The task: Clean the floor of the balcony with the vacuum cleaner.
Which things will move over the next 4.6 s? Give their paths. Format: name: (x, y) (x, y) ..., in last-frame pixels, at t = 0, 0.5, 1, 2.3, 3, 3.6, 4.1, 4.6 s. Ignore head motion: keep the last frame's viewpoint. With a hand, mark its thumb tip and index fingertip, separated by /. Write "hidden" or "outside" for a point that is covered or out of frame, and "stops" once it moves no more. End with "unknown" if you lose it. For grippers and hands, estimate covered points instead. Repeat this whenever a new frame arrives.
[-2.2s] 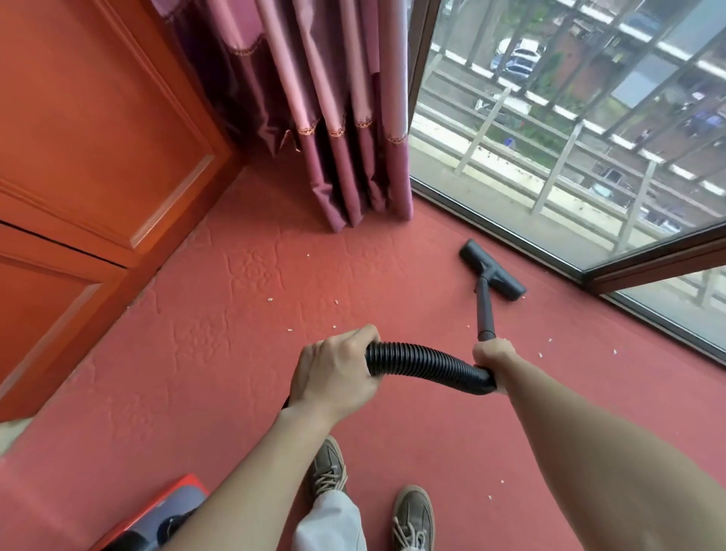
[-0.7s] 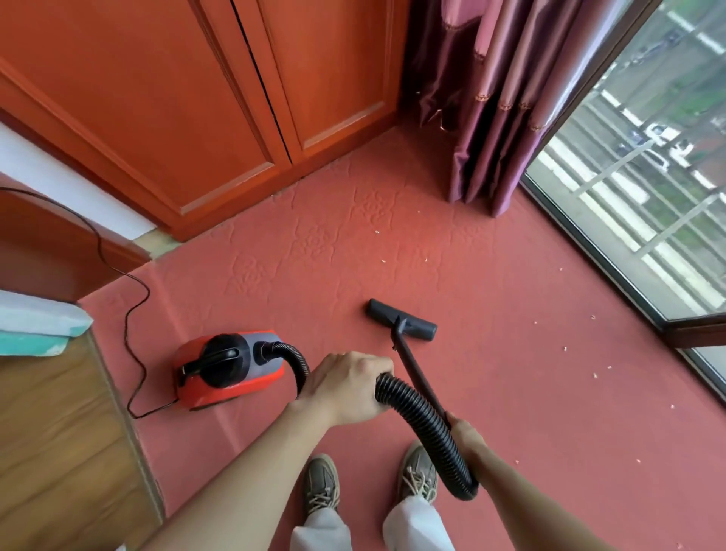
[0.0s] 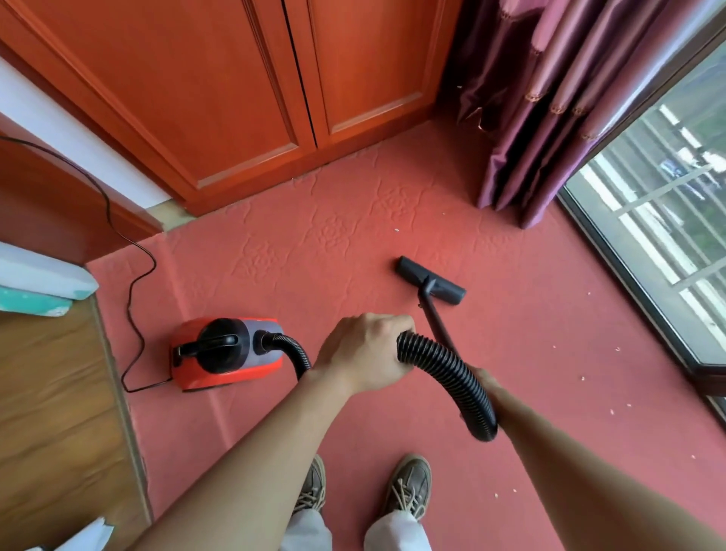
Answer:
red and black vacuum cleaner with hose and wand: (447, 367) (428, 319) (423, 273) (496, 338) (616, 513) (613, 467) (609, 518) (653, 470)
left hand: (406, 351)/(401, 342) (389, 306)/(384, 301) (386, 246)/(381, 239) (483, 290)/(492, 282) (638, 472)/(656, 469) (635, 426)/(650, 422) (630, 460)/(642, 454) (660, 412)/(670, 408)
right hand: (450, 385)/(451, 377) (435, 326)/(439, 326) (432, 290)/(434, 294) (509, 356)/(510, 358) (623, 542)/(615, 537) (620, 484)/(612, 480) (595, 529)/(589, 519) (652, 496)/(640, 494)

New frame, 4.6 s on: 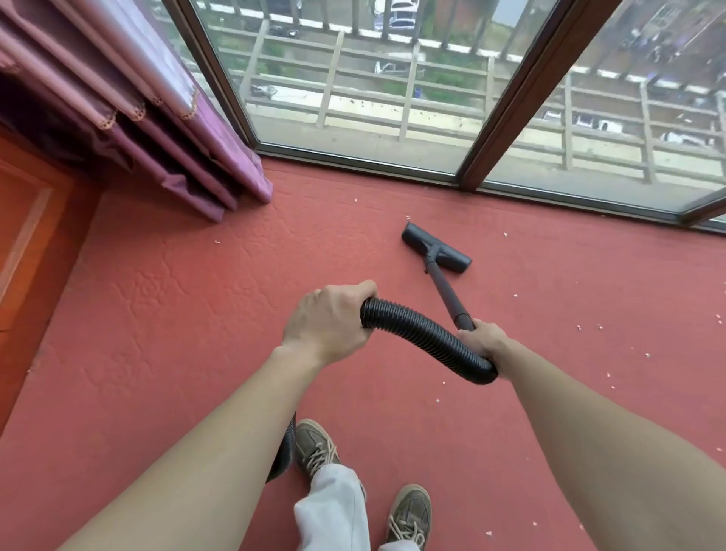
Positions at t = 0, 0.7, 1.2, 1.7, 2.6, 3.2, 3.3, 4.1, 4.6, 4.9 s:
red and black vacuum cleaner with hose and wand: (429, 334) (345, 283) (349, 286) (197, 298) (275, 347) (531, 540) outside outside outside outside
left hand: (368, 314)/(369, 306) (279, 276)/(276, 267) (278, 282)/(274, 275) (101, 327)/(81, 329) (187, 358)/(180, 345) (499, 531)/(503, 522) outside/(540, 550) outside outside outside
right hand: (462, 334)/(461, 335) (375, 270)/(372, 265) (375, 275)/(372, 271) (239, 282)/(247, 277) (313, 344)/(322, 336) (551, 518)/(548, 506) (569, 544)/(564, 529) outside/(499, 538) outside outside

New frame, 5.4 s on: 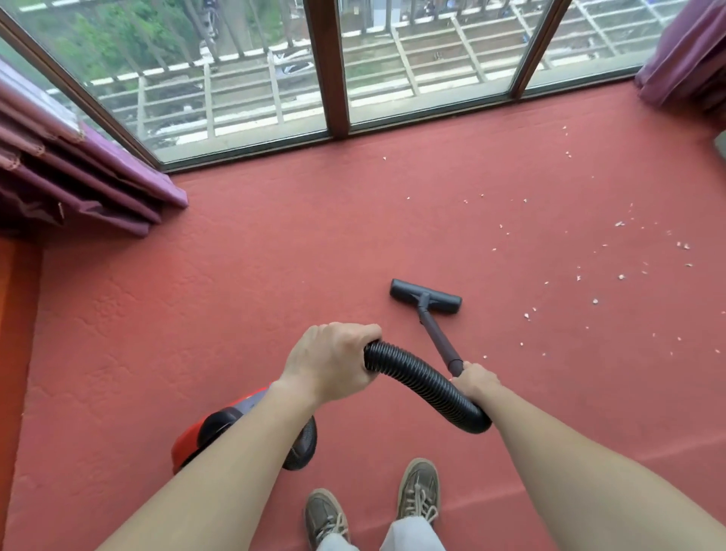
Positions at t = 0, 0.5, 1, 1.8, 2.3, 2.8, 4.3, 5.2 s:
red and black vacuum cleaner with hose and wand: (427, 382) (415, 272) (406, 198) (399, 193) (428, 197) (466, 186) (512, 237) (479, 246)
left hand: (371, 361)/(362, 353) (359, 249)/(350, 243) (355, 174)/(350, 166) (354, 159)/(348, 151) (386, 153)/(381, 149) (437, 136)/(436, 132) (485, 196)/(485, 188) (455, 199)/(450, 192)
right hand: (452, 382)/(457, 376) (449, 274)/(450, 273) (433, 196)/(439, 197) (426, 201)/(428, 203) (457, 211)/(461, 214) (491, 208)/(496, 214) (527, 263)/(529, 272) (486, 265)/(488, 270)

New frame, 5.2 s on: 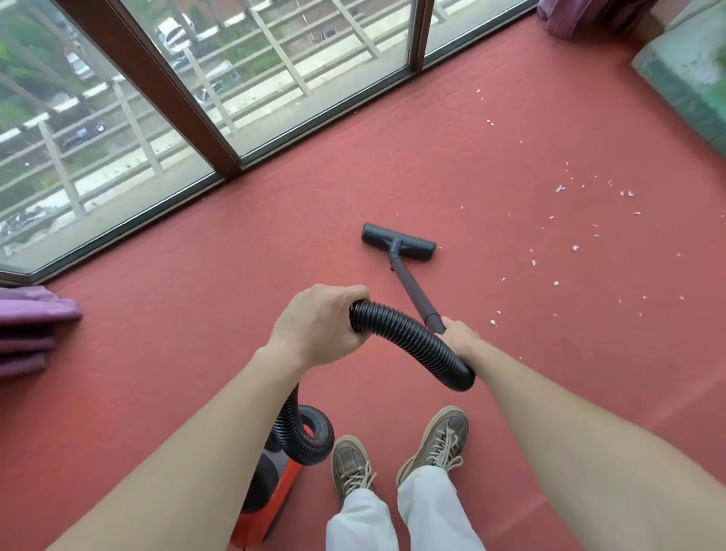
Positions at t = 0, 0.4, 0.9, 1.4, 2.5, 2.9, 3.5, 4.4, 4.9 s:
red and black vacuum cleaner with hose and wand: (415, 339) (443, 350) (465, 345) (463, 287) (546, 319) (564, 369) (572, 396) (551, 367) (473, 496)
left hand: (364, 323)/(355, 318) (392, 326)/(389, 318) (416, 316)/(414, 308) (415, 269)/(408, 262) (511, 277)/(512, 267) (543, 322)/(548, 313) (551, 331)/(553, 324) (522, 333)/(522, 325) (439, 475)/(433, 470)
right hand: (432, 335)/(437, 333) (472, 350)/(478, 349) (498, 343)/(506, 341) (492, 273)/(493, 270) (571, 328)/(567, 325) (591, 380)/(586, 378) (597, 408)/(598, 390) (580, 384)/(576, 375) (497, 502)/(502, 488)

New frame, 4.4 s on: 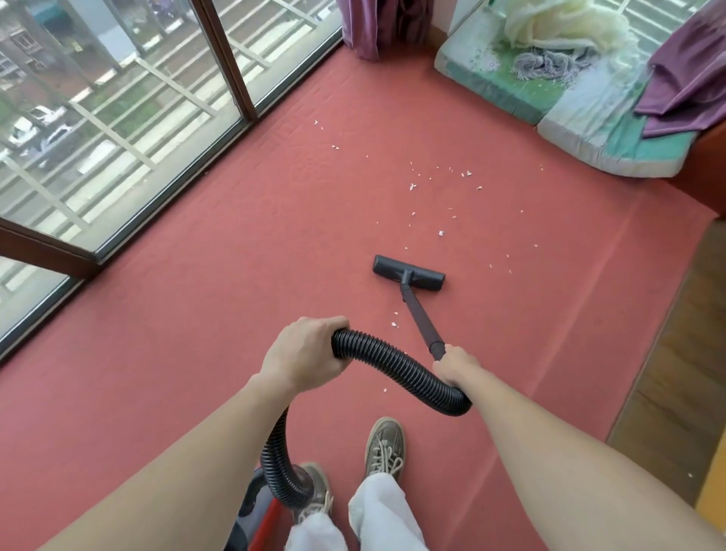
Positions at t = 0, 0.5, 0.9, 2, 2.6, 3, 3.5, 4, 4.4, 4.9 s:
red and black vacuum cleaner with hose and wand: (399, 366) (357, 522) outside outside outside outside outside outside outside outside
left hand: (345, 352)/(341, 346) (290, 528)/(277, 527) outside outside outside outside outside outside outside outside
right hand: (441, 365)/(442, 356) (398, 510)/(406, 492) outside outside outside outside outside outside outside outside

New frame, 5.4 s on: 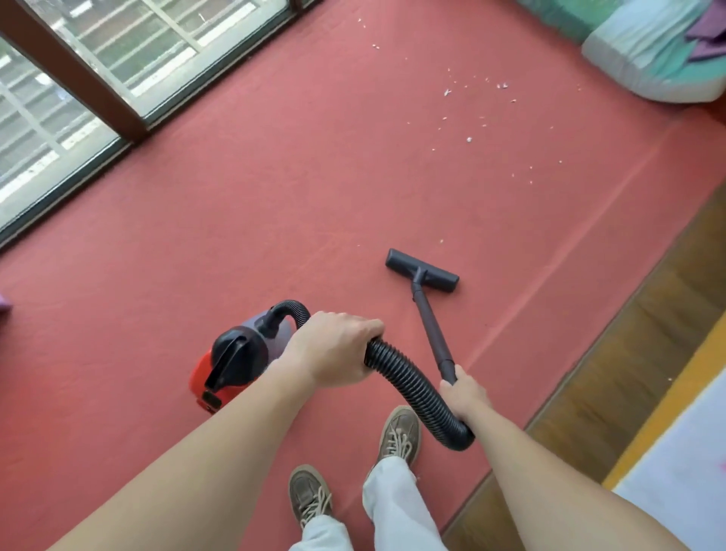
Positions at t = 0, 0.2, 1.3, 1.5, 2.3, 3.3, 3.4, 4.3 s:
red and black vacuum cleaner with hose and wand: (416, 387) (433, 339) (483, 132) (495, 94) (483, 93) (465, 68) (464, 77) (468, 167)
left hand: (368, 357)/(364, 347) (388, 308)/(384, 298) (440, 92)/(441, 82) (454, 57)/(454, 48) (449, 46)/(448, 40) (428, 30)/(425, 24) (427, 36)/(424, 31) (438, 116)/(434, 110)
right hand: (445, 380)/(447, 373) (462, 339)/(461, 336) (517, 135)/(521, 139) (529, 97)/(534, 105) (512, 105)/(515, 109) (492, 76)/(493, 81) (491, 88)/(491, 93) (478, 188)/(478, 191)

